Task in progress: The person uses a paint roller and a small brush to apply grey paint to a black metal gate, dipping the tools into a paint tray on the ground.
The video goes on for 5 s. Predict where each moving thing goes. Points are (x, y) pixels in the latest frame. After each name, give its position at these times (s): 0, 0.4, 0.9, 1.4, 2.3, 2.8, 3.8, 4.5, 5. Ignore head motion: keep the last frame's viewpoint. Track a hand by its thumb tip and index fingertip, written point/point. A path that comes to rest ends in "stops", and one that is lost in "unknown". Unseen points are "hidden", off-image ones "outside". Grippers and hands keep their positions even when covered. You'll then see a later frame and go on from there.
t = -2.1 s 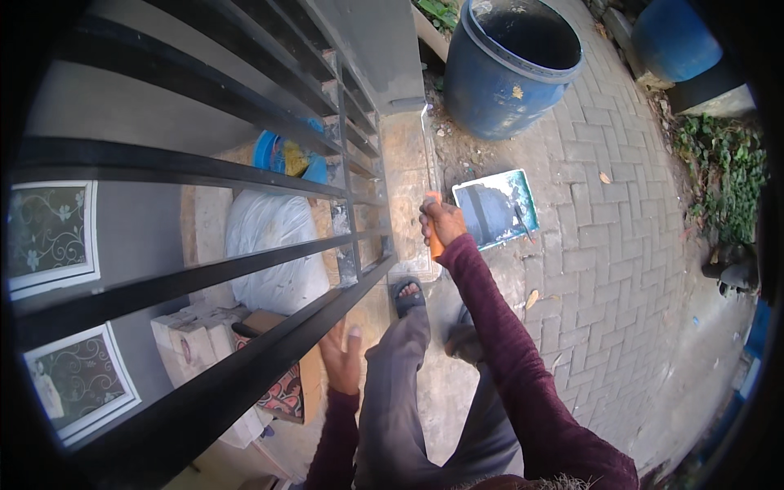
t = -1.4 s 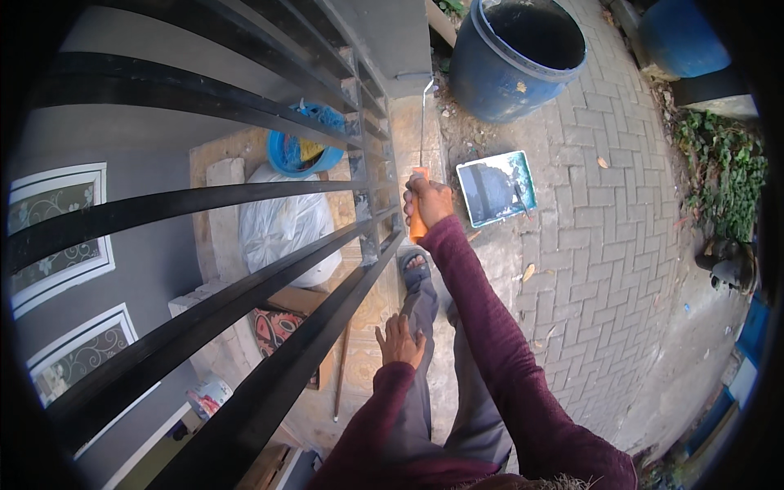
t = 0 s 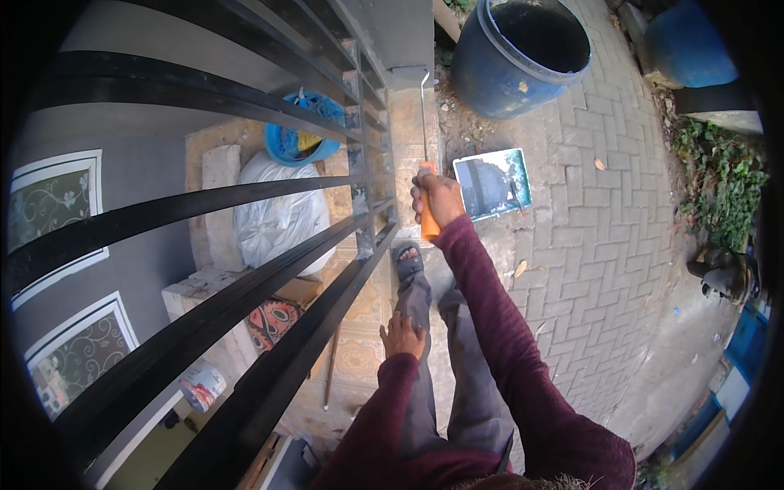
long paint roller with orange handle: (425, 149) (441, 148) (438, 145) (445, 144) (434, 145) (423, 145) (414, 146) (407, 137) (408, 140)
right hand: (421, 176)/(416, 184) (440, 179)/(431, 187) (434, 172)/(425, 179) (442, 171)/(432, 178) (428, 173)/(420, 180) (418, 172)/(411, 181) (409, 170)/(401, 179) (401, 155)/(395, 163) (402, 159)/(396, 167)

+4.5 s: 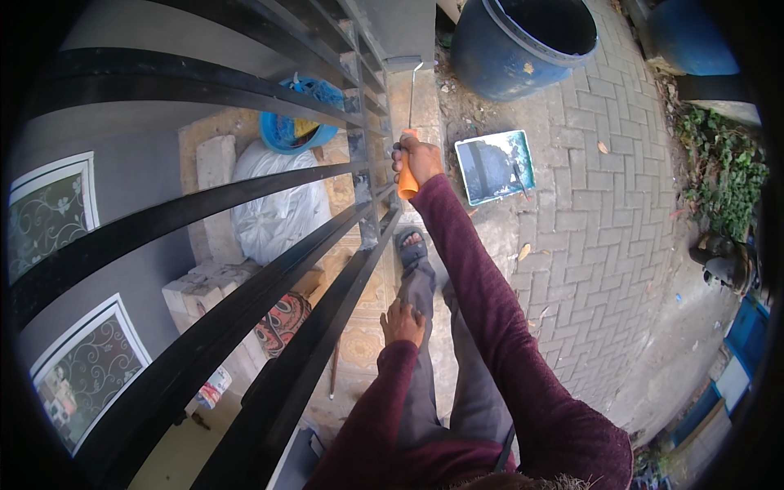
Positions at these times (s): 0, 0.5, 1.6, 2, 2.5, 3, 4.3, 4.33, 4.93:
long paint roller with orange handle: (410, 121) (411, 124) (414, 122) (413, 128) (414, 125) (411, 133) (433, 125) (431, 126) (448, 131)
right hand: (404, 140)/(398, 149) (405, 144)/(399, 154) (406, 139)/(402, 146) (407, 150)/(399, 158) (407, 147)/(402, 157) (403, 160)/(394, 172) (425, 142)/(420, 149) (425, 141)/(420, 148) (441, 162)/(433, 171)

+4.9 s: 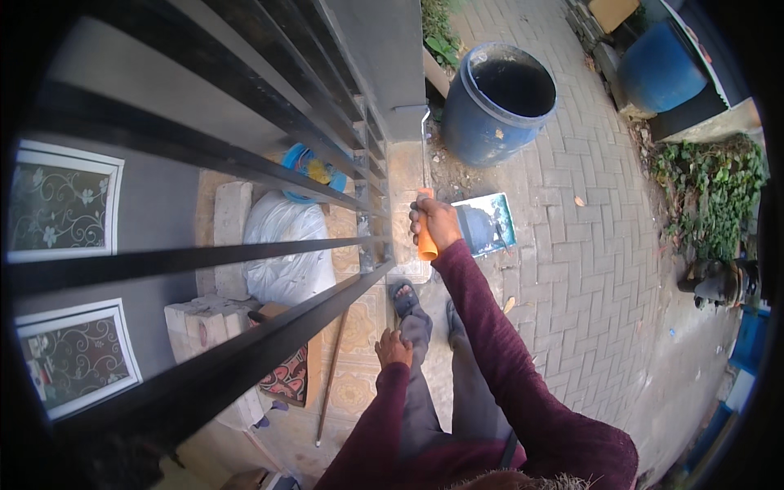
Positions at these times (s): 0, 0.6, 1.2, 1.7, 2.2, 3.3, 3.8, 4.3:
long paint roller with orange handle: (425, 176) (435, 167) (458, 182) (431, 95) (430, 109) (418, 34) (421, 46) (400, 1)
left hand: (406, 341)/(396, 331) (283, 327)/(256, 294) (314, 307)/(276, 288) (284, 321)/(260, 300) (299, 330)/(257, 308) (318, 321)/(316, 291) (320, 308)/(324, 287) (321, 310)/(325, 287)
right hand: (420, 199)/(415, 206) (438, 198)/(429, 211) (467, 286)/(455, 278) (436, 153)/(424, 153) (432, 162)/(424, 166) (425, 91)/(415, 101) (428, 103)/(420, 114) (412, 57)/(402, 73)

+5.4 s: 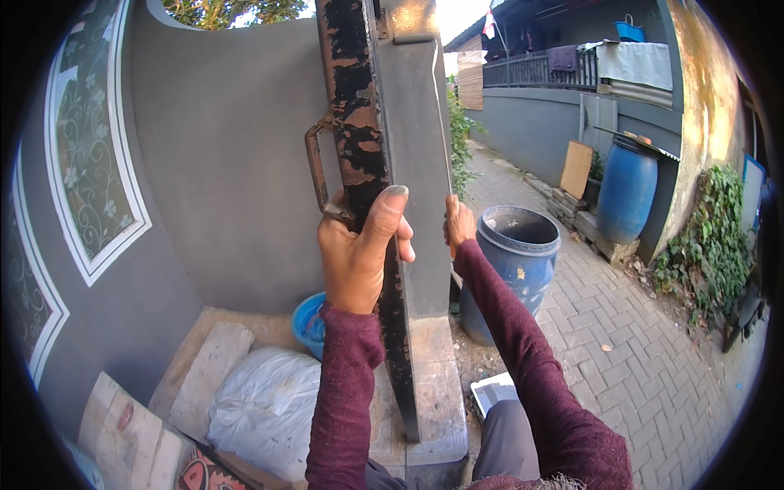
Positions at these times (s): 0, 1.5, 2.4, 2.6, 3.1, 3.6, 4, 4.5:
long paint roller with orange handle: (446, 146) (434, 112) (455, 127) (460, 178) (458, 274) (462, 263) (448, 194) (444, 221)
right hand: (453, 196)/(445, 216) (438, 149)/(428, 172) (462, 174)/(455, 196) (465, 232)/(459, 252) (463, 331)/(459, 346) (470, 321)/(464, 333) (455, 247)/(446, 265) (445, 281)/(438, 297)

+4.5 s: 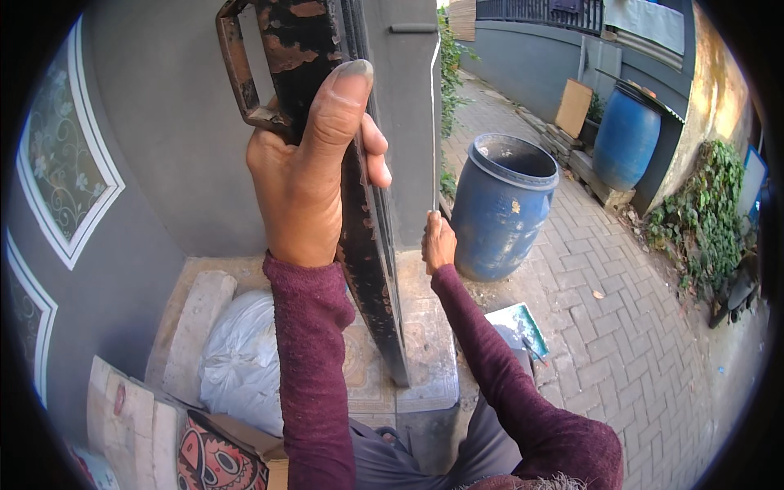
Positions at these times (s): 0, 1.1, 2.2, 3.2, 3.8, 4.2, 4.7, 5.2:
long paint roller with orange handle: (434, 143) (439, 161) (431, 236) (450, 266) (454, 280) (451, 273) (433, 301) (441, 314)
left hand: (359, 65)/(364, 91) (356, 65)/(362, 94) (355, 72)/(359, 87) (387, 38)/(364, 81) (343, 49)/(356, 82) (381, 51)/(369, 73) (353, 46)/(353, 72) (337, 37)/(345, 63)
right hand: (435, 211)/(427, 229) (446, 229)/(440, 246) (432, 300)/(429, 314) (458, 320)/(449, 334) (456, 332)/(454, 343) (454, 334)/(448, 347) (434, 344)/(429, 359) (441, 343)/(437, 360)

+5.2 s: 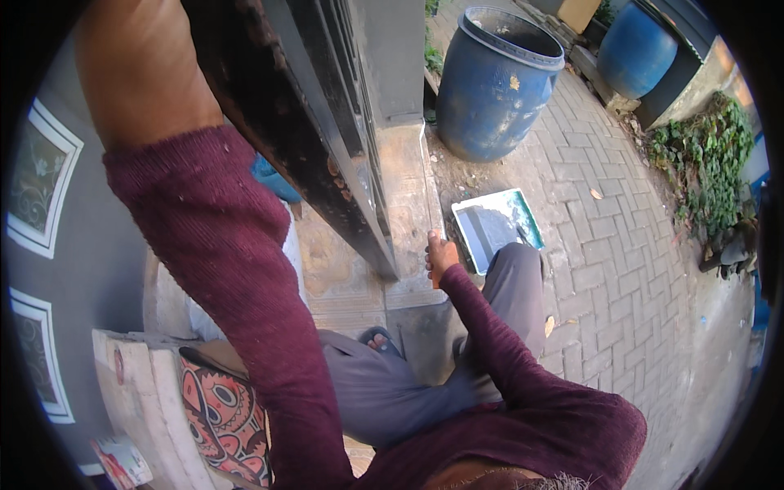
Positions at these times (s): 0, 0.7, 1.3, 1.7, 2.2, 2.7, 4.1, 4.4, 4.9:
long paint roller with orange handle: (430, 198) (493, 70) (696, 313) (691, 317) (644, 343) (659, 351) (520, 275) (518, 270) (531, 278)
small paint brush: (523, 236) (523, 236) (523, 236) (523, 236) (523, 236) (523, 236) (529, 248) (529, 247) (498, 225)
right hand: (431, 232)/(427, 250) (533, 161)/(517, 213) (694, 412)/(692, 409) (709, 378)/(701, 382) (683, 363)/(675, 362) (713, 337)/(694, 329) (531, 246)/(527, 248) (528, 243)/(525, 245) (496, 224)/(493, 223)

